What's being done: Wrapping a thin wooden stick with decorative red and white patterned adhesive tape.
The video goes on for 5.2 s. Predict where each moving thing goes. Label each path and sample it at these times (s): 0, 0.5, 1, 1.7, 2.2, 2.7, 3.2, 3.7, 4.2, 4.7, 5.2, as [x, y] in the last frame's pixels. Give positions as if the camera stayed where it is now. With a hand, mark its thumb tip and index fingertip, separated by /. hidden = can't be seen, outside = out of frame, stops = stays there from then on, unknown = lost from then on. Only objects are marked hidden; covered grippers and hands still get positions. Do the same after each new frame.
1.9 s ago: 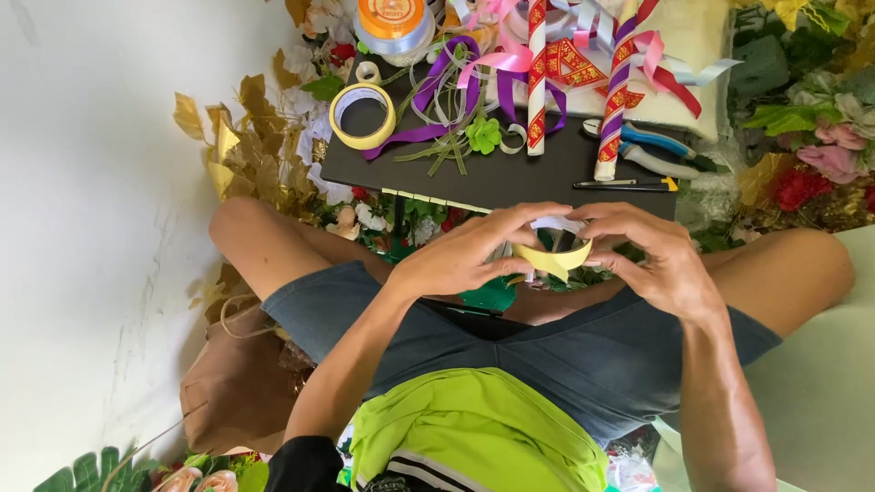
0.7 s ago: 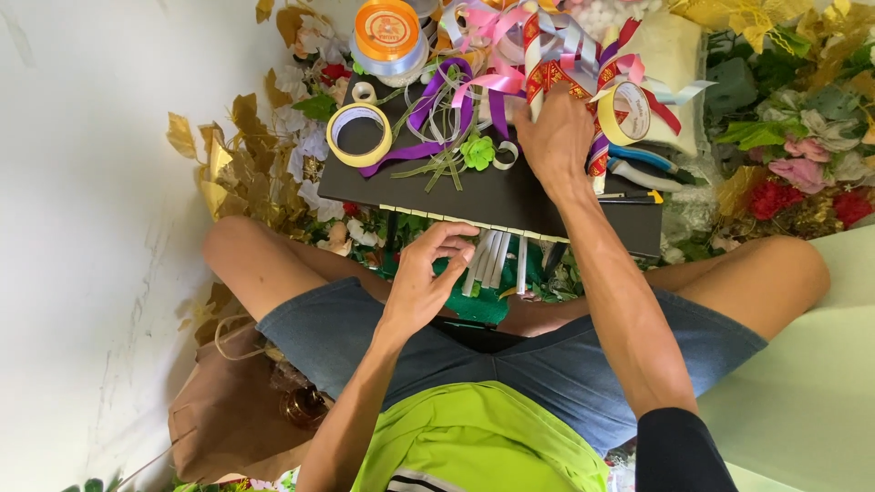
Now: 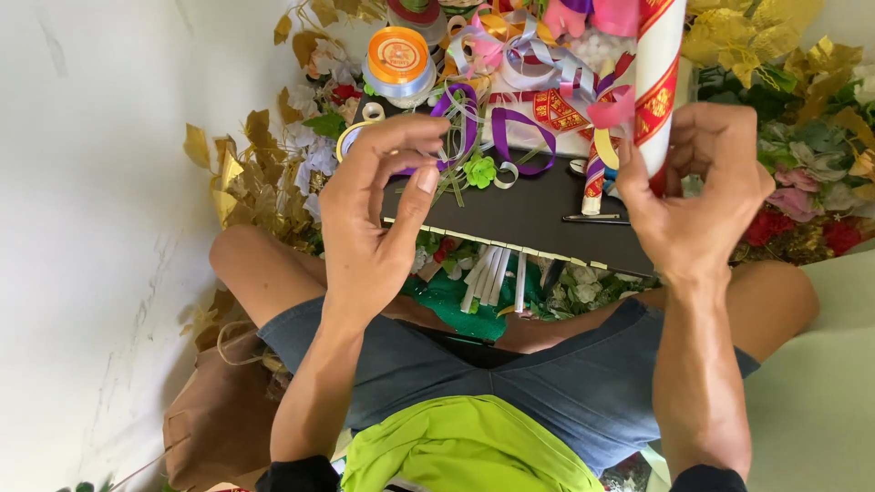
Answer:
white stick with red patterned spiral: [658, 85] [509, 262] [483, 289] [486, 295] [490, 303] [488, 305] [488, 304] [489, 306] [488, 299] [491, 302] [513, 307]
pink satin ribbon: [615, 14] [466, 219] [459, 259] [462, 268] [466, 271] [466, 275] [467, 276] [468, 277] [472, 264] [472, 261] [481, 282]
left hand: [428, 168]/[436, 129] [460, 230]/[455, 210] [453, 255]/[455, 258] [472, 254]/[467, 276] [475, 257]/[471, 280] [478, 253]/[478, 277] [480, 255]/[480, 279] [483, 256]/[481, 279] [475, 262]/[472, 283] [479, 261]/[474, 286] [487, 269]/[490, 239]
right hand: [620, 140]/[672, 130] [542, 310]/[558, 290] [503, 325]/[511, 309] [500, 328]/[498, 322] [505, 330]/[498, 327] [505, 332]/[498, 330] [505, 331]/[496, 328] [505, 330]/[494, 332] [483, 313]/[494, 256] [492, 307]/[483, 262] [515, 314]/[495, 268]

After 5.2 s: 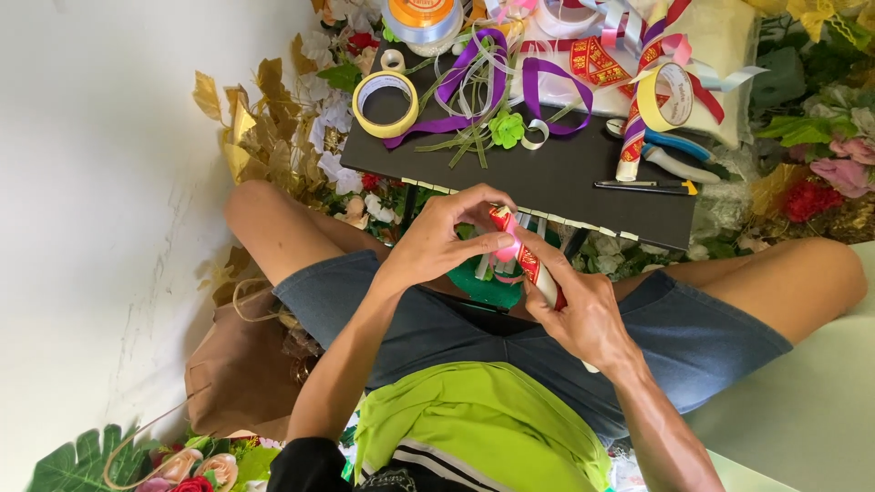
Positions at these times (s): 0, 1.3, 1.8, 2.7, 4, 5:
white stick with red patterned spiral: [541, 280] [568, 203] [570, 203] [590, 204] [564, 175] [563, 181]
pink satin ribbon: [507, 251] [493, 215] [499, 216] [508, 219] [526, 227] [536, 226]
left hand: [514, 238]/[518, 206] [476, 203]/[478, 199] [479, 206]/[481, 210] [488, 213]/[483, 232] [500, 234]/[503, 207] [510, 248]/[521, 230]
right hand: [539, 287]/[521, 237] [499, 234]/[514, 218] [509, 228]/[519, 232] [513, 231]/[526, 238] [528, 225]/[535, 228] [538, 220]/[543, 223]

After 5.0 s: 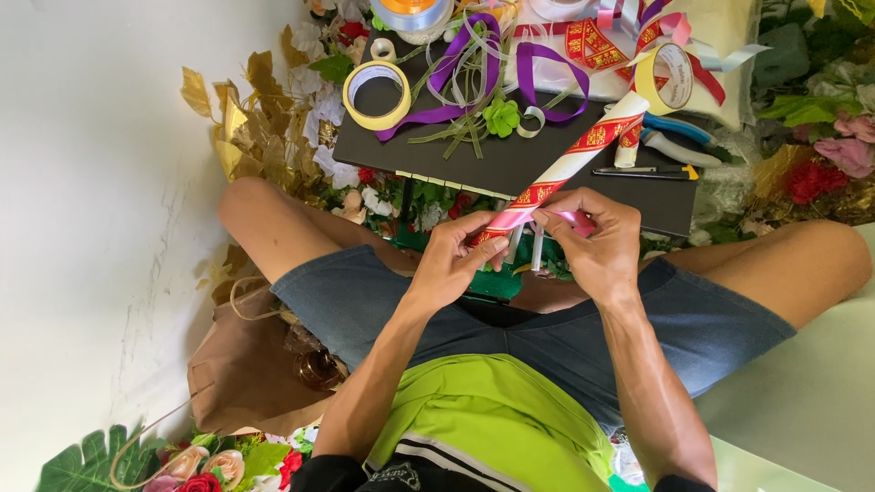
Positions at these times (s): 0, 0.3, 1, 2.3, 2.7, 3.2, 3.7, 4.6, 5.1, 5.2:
white stick with red patterned spiral: [561, 169] [560, 169] [559, 177] [529, 181] [527, 191] [526, 198] [531, 203] [521, 219] [521, 229] [521, 230]
left hand: [507, 240]/[519, 221] [509, 245]/[522, 234] [507, 254]/[523, 251] [507, 236]/[510, 202] [508, 240]/[518, 219] [507, 248]/[522, 230] [515, 243]/[520, 224] [507, 228]/[519, 250] [507, 236]/[518, 261] [509, 237]/[527, 252]
right hand: [536, 210]/[541, 213] [532, 211]/[537, 215] [531, 219]/[541, 218] [520, 212]/[525, 216] [522, 210]/[527, 214] [518, 214]/[525, 218] [518, 217]/[526, 222] [529, 218]/[531, 224] [510, 231]/[520, 237] [512, 227]/[521, 235]

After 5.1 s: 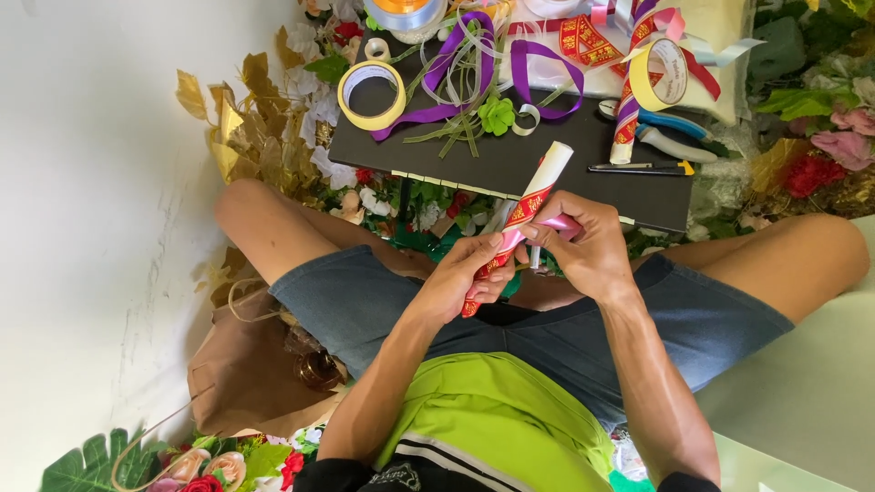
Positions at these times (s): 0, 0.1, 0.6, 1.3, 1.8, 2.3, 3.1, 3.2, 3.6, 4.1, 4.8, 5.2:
white stick with red patterned spiral: [515, 227] [515, 228] [508, 226] [503, 235] [503, 240] [505, 243] [496, 244] [497, 247] [496, 251] [496, 257] [494, 254] [490, 264]
left hand: [502, 235]/[513, 260] [503, 235]/[522, 250] [505, 231]/[514, 202] [502, 231]/[517, 206] [500, 232]/[517, 205] [501, 232]/[519, 196] [502, 234]/[518, 208] [502, 234]/[520, 211] [501, 237]/[523, 218] [502, 242]/[528, 231] [513, 234]/[521, 199] [507, 235]/[523, 210]
right hand: [504, 229]/[514, 235] [506, 225]/[515, 233] [510, 220]/[514, 231] [517, 217]/[522, 221] [519, 215]/[521, 218] [520, 222]/[529, 228] [528, 216]/[529, 221] [531, 217]/[533, 221] [529, 214]/[534, 220] [527, 216]/[534, 222] [520, 224]/[524, 228] [530, 214]/[534, 220]

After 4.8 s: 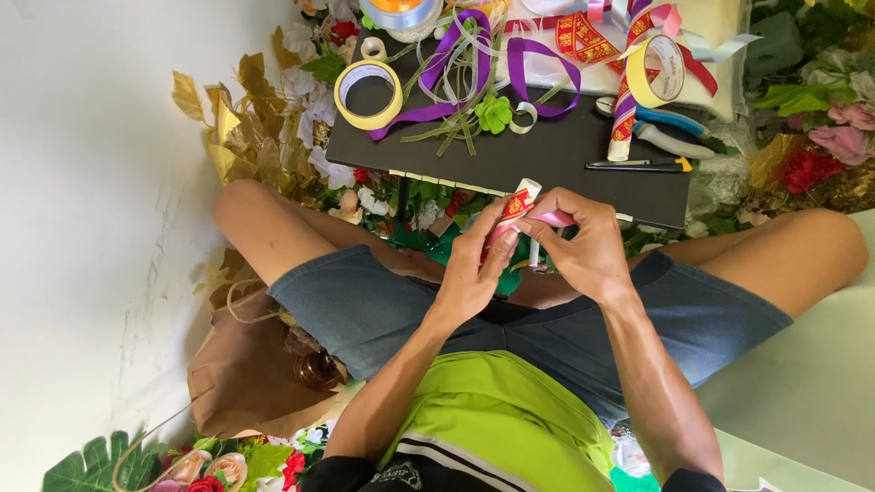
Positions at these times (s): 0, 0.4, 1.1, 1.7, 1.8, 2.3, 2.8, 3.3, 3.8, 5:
white stick with red patterned spiral: [492, 251] [489, 261] [486, 273] [490, 270] [493, 270] [489, 284] [486, 296] [488, 290] [484, 290] [484, 297]
pink satin ribbon: [541, 219] [538, 215] [535, 213] [538, 223] [541, 222] [523, 224] [520, 233] [519, 231] [517, 230] [528, 251]
left hand: [511, 231]/[520, 197] [505, 232]/[522, 207] [498, 239]/[518, 229] [510, 242]/[525, 235] [518, 244]/[522, 233] [509, 236]/[527, 251] [507, 241]/[524, 263] [513, 229]/[528, 255] [511, 229]/[522, 259] [520, 256]/[522, 286]
right hand: [518, 221]/[523, 225] [528, 211]/[532, 217] [525, 211]/[531, 219] [522, 226]/[533, 227] [518, 228]/[528, 232] [531, 215]/[536, 219] [529, 220]/[540, 225] [520, 224]/[531, 227] [525, 221]/[528, 226] [538, 235]/[531, 248]

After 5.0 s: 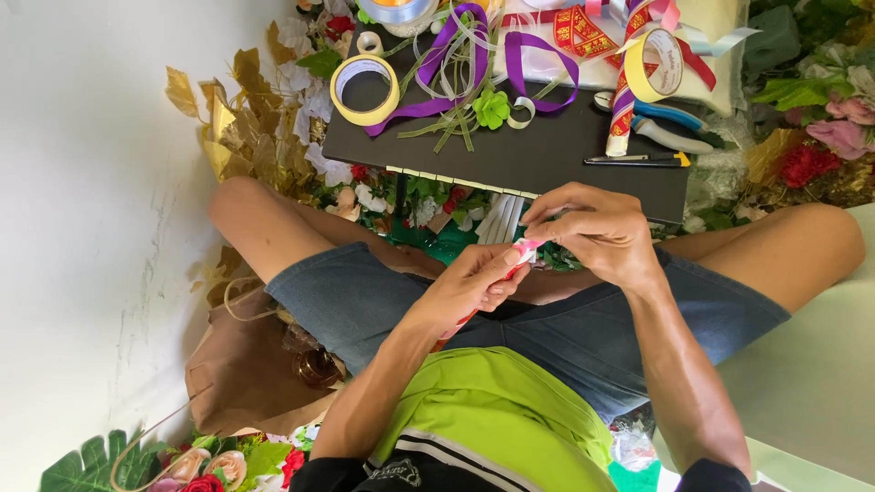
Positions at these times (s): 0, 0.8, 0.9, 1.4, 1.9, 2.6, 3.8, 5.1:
white stick with red patterned spiral: [483, 294] [491, 269] [493, 270] [490, 266] [496, 267] [497, 277] [480, 283] [496, 259]
pink satin ribbon: [526, 247] [510, 245] [516, 244] [520, 236] [513, 247] [511, 260] [503, 232] [506, 240]
left hand: [519, 252]/[521, 283] [513, 243]/[514, 273] [517, 244]/[514, 276] [512, 243]/[510, 271] [518, 246]/[514, 276] [521, 259]/[518, 286] [504, 231]/[515, 257] [520, 238]/[525, 259]
right hand: [537, 231]/[530, 244] [528, 238]/[518, 236] [535, 233]/[524, 238] [562, 201]/[560, 201] [520, 230]/[517, 239] [523, 251]/[512, 264] [556, 236]/[561, 234] [520, 238]/[529, 241]

